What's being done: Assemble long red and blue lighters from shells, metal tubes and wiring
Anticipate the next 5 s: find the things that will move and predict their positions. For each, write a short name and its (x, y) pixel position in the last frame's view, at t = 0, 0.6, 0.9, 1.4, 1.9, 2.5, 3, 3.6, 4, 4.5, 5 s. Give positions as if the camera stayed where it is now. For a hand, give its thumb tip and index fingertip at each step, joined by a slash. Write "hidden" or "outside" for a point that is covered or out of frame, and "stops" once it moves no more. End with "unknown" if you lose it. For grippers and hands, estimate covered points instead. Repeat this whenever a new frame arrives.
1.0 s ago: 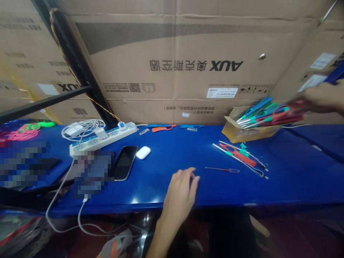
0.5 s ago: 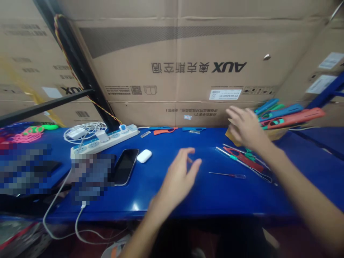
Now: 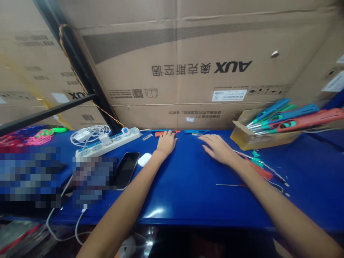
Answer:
red lighter shell half: (164, 133) (187, 144) (189, 154) (195, 158) (195, 157) (196, 157) (191, 158) stops
metal tube with green collar and wires: (241, 164) (241, 164) (241, 164) (239, 162) (223, 158) (206, 149) (189, 151) (174, 144) (174, 145) (173, 147) (173, 151)
left hand: (177, 139)/(176, 137) (179, 135)/(179, 139) (179, 142)/(176, 140) (193, 163)/(190, 158) (193, 156)/(193, 155) (193, 155)/(194, 153) (187, 153)/(189, 151) (171, 149)/(175, 148) (174, 148)/(177, 148) (177, 149)/(177, 149) (184, 154)/(171, 159)
right hand: (203, 145)/(197, 139) (194, 151)/(192, 139) (198, 153)/(192, 153) (217, 149)/(222, 153) (221, 162)/(233, 163) (212, 154)/(216, 156) (206, 142)/(200, 146) (200, 148)/(198, 148) (201, 146)/(200, 139) (199, 149)/(197, 149) (199, 148)/(197, 148)

